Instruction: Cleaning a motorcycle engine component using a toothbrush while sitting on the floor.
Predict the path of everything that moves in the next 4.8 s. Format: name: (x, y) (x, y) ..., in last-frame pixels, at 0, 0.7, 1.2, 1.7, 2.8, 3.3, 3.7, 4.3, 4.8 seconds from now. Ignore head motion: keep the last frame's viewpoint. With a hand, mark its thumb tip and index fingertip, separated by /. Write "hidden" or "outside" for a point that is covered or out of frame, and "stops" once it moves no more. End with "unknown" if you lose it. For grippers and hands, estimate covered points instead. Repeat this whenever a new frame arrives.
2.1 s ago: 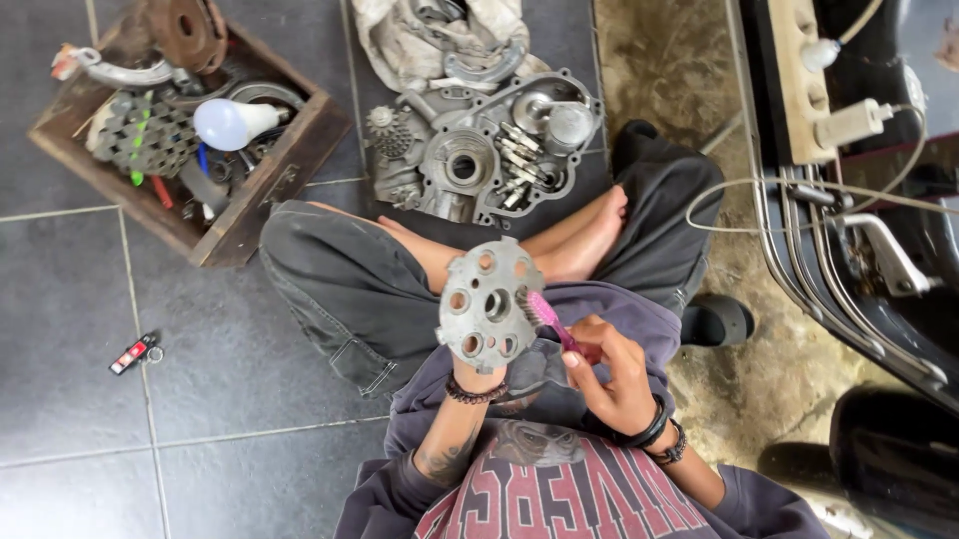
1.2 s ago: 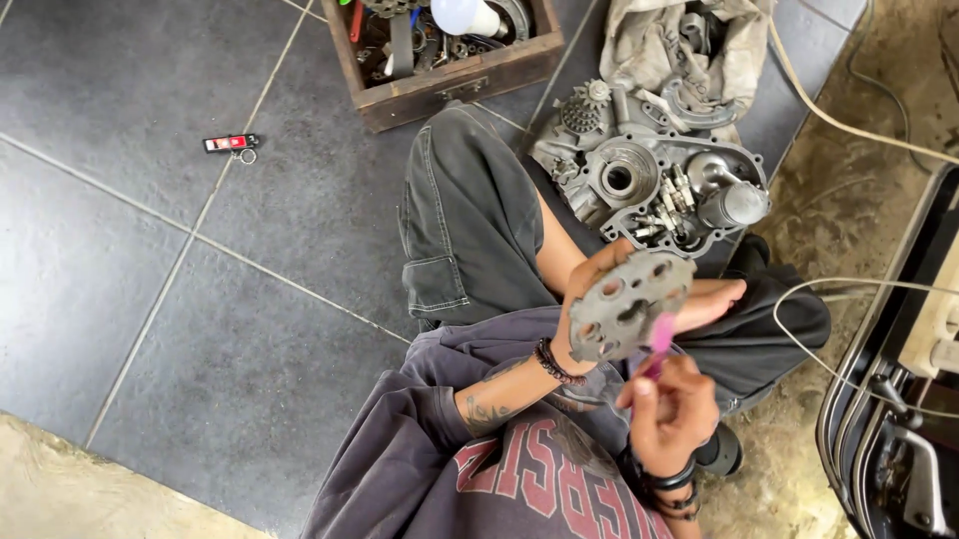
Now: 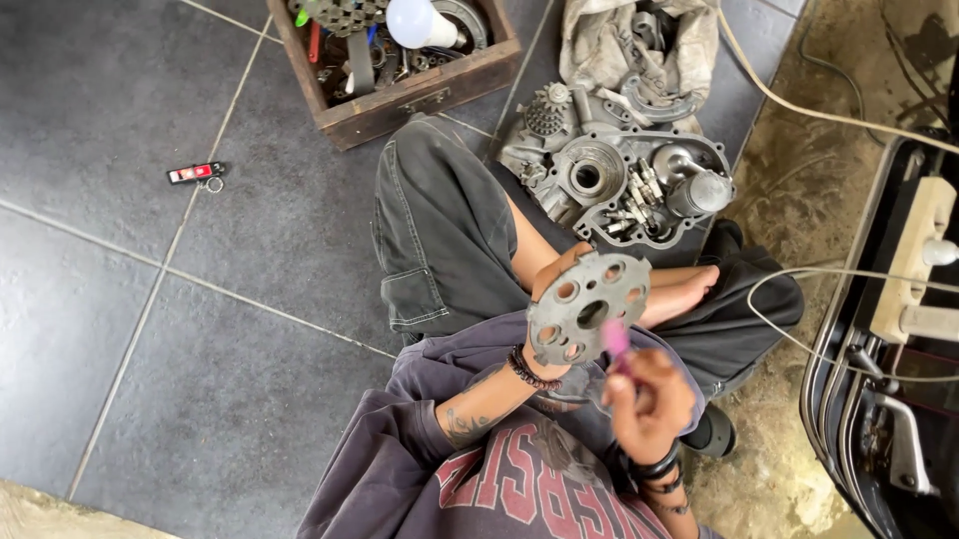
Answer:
round metal clutch plate with holes: (590, 310) (604, 318) (619, 323) (624, 329) (614, 323) (601, 310) (602, 305) (615, 296) (620, 306)
pink toothbrush: (626, 370) (638, 354) (643, 369) (633, 364) (661, 335) (708, 314) (686, 315) (615, 362) (638, 355)
left hand: (593, 299)/(597, 260) (599, 291)/(605, 287) (619, 303)/(609, 304) (626, 310)/(615, 310) (625, 293)/(643, 295) (603, 297)/(619, 265) (610, 296)/(626, 279) (618, 280)/(621, 274) (622, 288)/(626, 282)
right hand: (617, 371)/(629, 363) (624, 361)/(639, 350) (629, 372)/(642, 355) (633, 361)/(618, 350) (654, 333)/(658, 322) (681, 321)/(694, 311) (658, 312)/(668, 301) (618, 335)/(653, 301) (646, 321)/(673, 286)

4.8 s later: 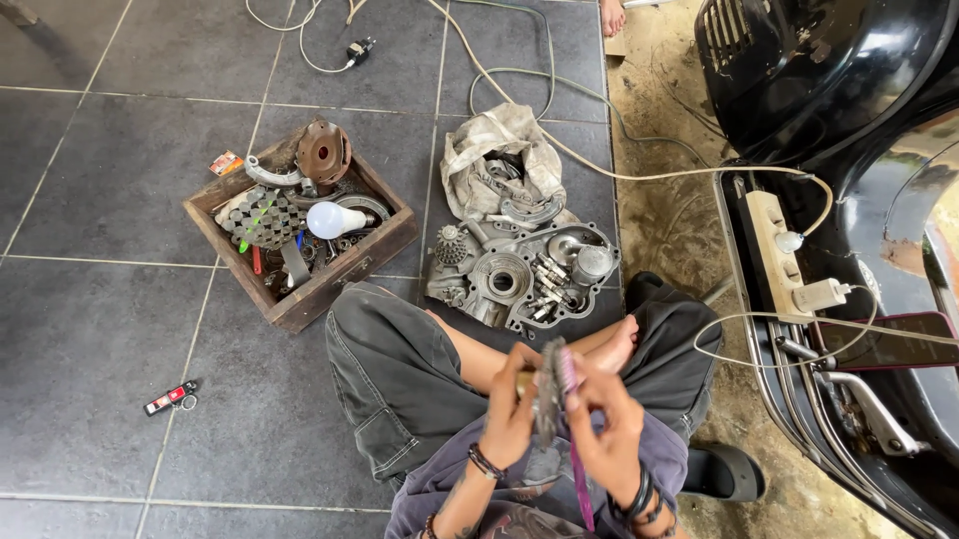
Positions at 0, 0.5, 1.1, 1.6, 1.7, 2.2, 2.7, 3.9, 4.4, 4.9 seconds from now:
round metal clutch plate with holes: (547, 392) (555, 396) (546, 377) (533, 374) (527, 373) (533, 377) (541, 393) (535, 401) (541, 403) (513, 390)
pink toothbrush: (575, 430) (577, 425) (570, 448) (564, 454) (560, 462) (565, 447) (571, 425) (564, 441) (573, 435) (536, 459)
left hand: (541, 377)/(545, 371) (546, 383)/(547, 374) (536, 373)/(537, 362) (521, 371)/(525, 355) (517, 367)/(520, 353) (519, 376)/(527, 361) (533, 381)/(532, 373) (533, 389)/(530, 385) (544, 386)/(536, 382) (553, 387)/(544, 387)
right hand: (571, 397)/(576, 360) (572, 394)/(577, 359) (561, 415)/(565, 377) (555, 426)/(555, 392) (550, 432)/(549, 396) (554, 418)/(554, 386) (560, 395)/(562, 362) (553, 410)/(556, 380) (559, 409)/(562, 385) (524, 441)/(509, 411)

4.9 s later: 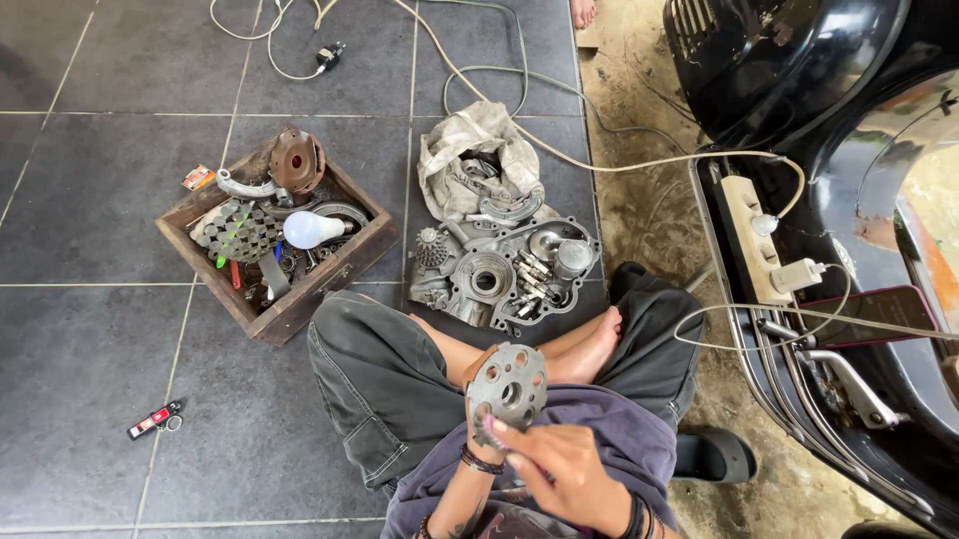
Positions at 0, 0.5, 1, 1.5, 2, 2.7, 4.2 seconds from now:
round metal clutch plate with holes: (508, 392) (495, 373) (508, 382) (509, 379) (510, 378) (512, 381) (502, 372)
pink toothbrush: (532, 461) (554, 442) (573, 411) (571, 423) (561, 448) (557, 452) (574, 401)
left hand: (547, 387)/(538, 387) (542, 377)/(536, 377) (494, 370)/(490, 368) (495, 370)/(491, 367) (495, 367)/(492, 363) stops
right hand: (519, 443)/(503, 414) (541, 425)/(517, 404) (554, 411)/(539, 394) (558, 413)/(542, 399) (546, 437)/(526, 424) (545, 433)/(524, 415) (552, 398)/(535, 378)

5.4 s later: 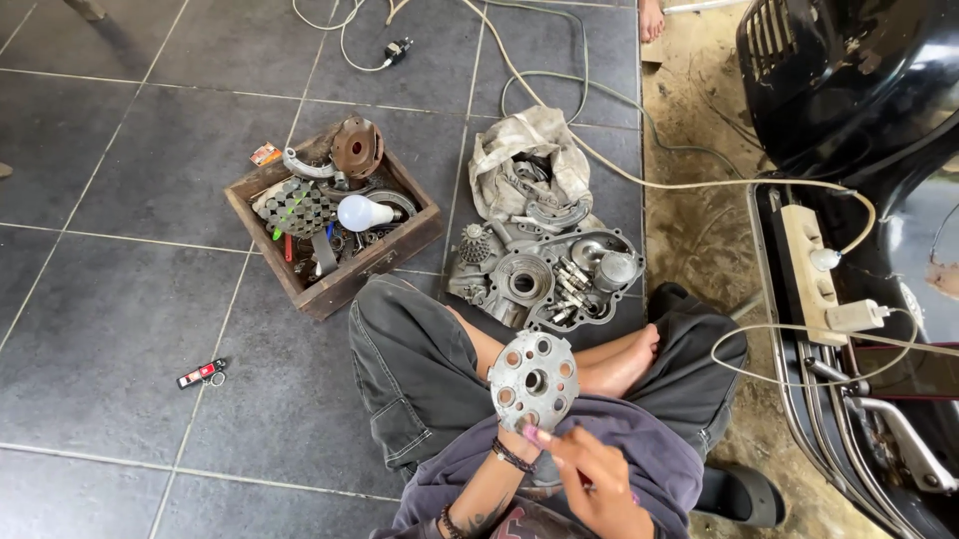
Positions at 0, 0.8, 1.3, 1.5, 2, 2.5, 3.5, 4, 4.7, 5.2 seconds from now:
round metal clutch plate with holes: (533, 382) (542, 384) (540, 386) (538, 390) (551, 392) (538, 380) (547, 356) (544, 376) (542, 376) (557, 379)
pink toothbrush: (577, 461) (598, 439) (594, 434) (588, 440) (609, 426) (592, 441) (603, 455) (587, 454) (586, 442) (624, 422)
left hand: (508, 365)/(509, 353) (505, 363)/(507, 349) (505, 363)/(508, 348) (505, 364)/(507, 349) (506, 365)/(509, 349) (548, 375)/(551, 355) (534, 366)/(529, 340) (496, 390)/(516, 335) (508, 401)/(533, 351) (507, 380)/(551, 331)
right hand: (563, 446)/(547, 425) (587, 428)/(572, 409) (579, 432)/(569, 412) (574, 434)/(561, 414) (592, 421)/(582, 399) (582, 422)/(566, 400) (614, 464)/(594, 448) (600, 463)/(582, 447) (588, 454)/(579, 454) (622, 422)/(605, 416)

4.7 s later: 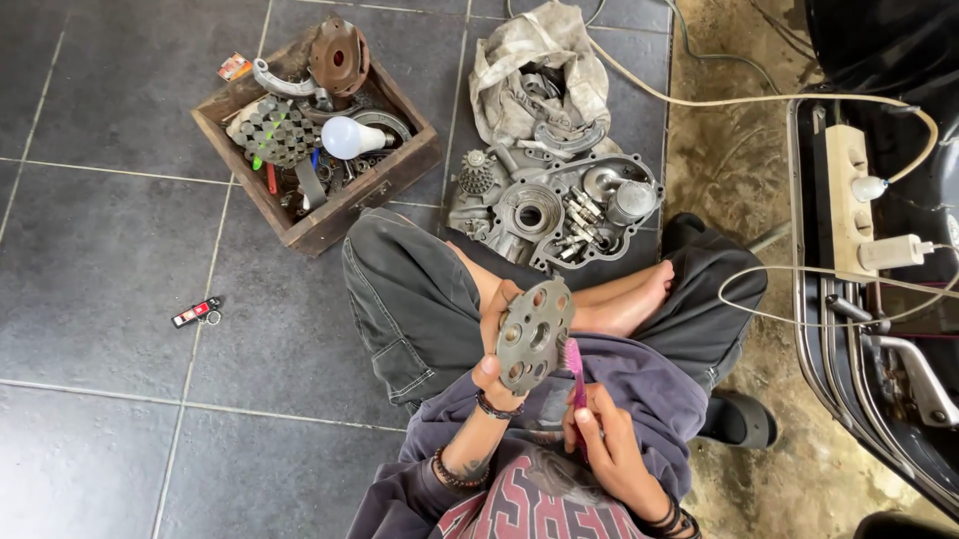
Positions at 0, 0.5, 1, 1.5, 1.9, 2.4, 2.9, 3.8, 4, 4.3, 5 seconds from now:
round metal clutch plate with holes: (535, 335) (552, 338) (577, 381) (567, 391) (554, 385) (617, 354) (613, 363) (614, 358) (602, 355) stops
pink toothbrush: (580, 394) (621, 375) (657, 370) (687, 360) (673, 368) (698, 365) (689, 351) (661, 349) (671, 335) (646, 356) (668, 340)
left hand: (498, 365)/(526, 306) (497, 340)/(546, 283) (525, 339)/(603, 342) (519, 340)/(589, 346) (501, 321)/(581, 332) (577, 373)/(618, 318) (590, 411)/(616, 303) (576, 383)/(633, 305) (565, 370)/(626, 309) (574, 364)/(631, 318) (578, 370)/(624, 315)
right hand: (582, 407)/(572, 405) (619, 376)/(601, 368) (661, 372)/(667, 359) (686, 370)/(687, 354) (670, 377)/(677, 358) (671, 367)/(671, 379) (709, 358)/(678, 328) (674, 347)/(667, 336) (680, 337)/(672, 327) (659, 352)/(650, 341) (669, 340)/(667, 330)

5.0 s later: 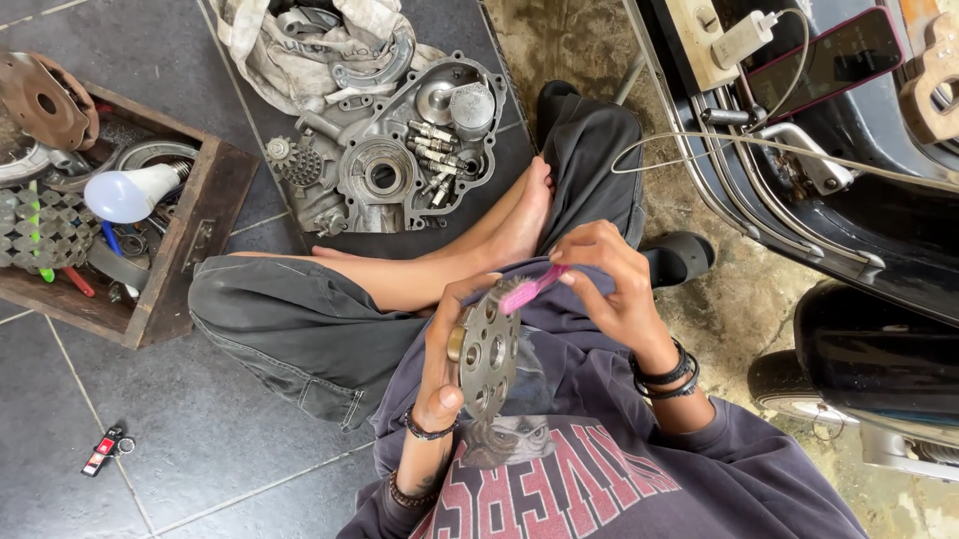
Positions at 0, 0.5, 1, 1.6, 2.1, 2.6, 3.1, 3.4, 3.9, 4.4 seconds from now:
round metal clutch plate with holes: (489, 349) (491, 359) (499, 339) (492, 328) (477, 329) (472, 331) (485, 337) (494, 341) (498, 345) (490, 348)
pink toothbrush: (554, 275) (554, 289) (535, 316) (542, 340) (537, 349) (533, 355) (532, 350) (534, 348) (539, 352) (567, 271)
left hand: (457, 401)/(498, 277) (469, 422)/(492, 278) (494, 401)/(467, 262) (508, 386)/(468, 268) (497, 386)/(452, 265) (487, 386)/(447, 266) (512, 401)/(474, 270) (512, 403)/(480, 268) (509, 402)/(495, 282) (463, 389)/(495, 290)
right hand: (556, 275)/(550, 265) (554, 290)/(545, 280) (541, 325)/(526, 286) (540, 349)/(524, 303) (537, 349)/(516, 307) (535, 357)/(515, 314) (535, 357)/(517, 304) (535, 348)/(506, 297) (536, 350)/(509, 300) (557, 286)/(537, 262)

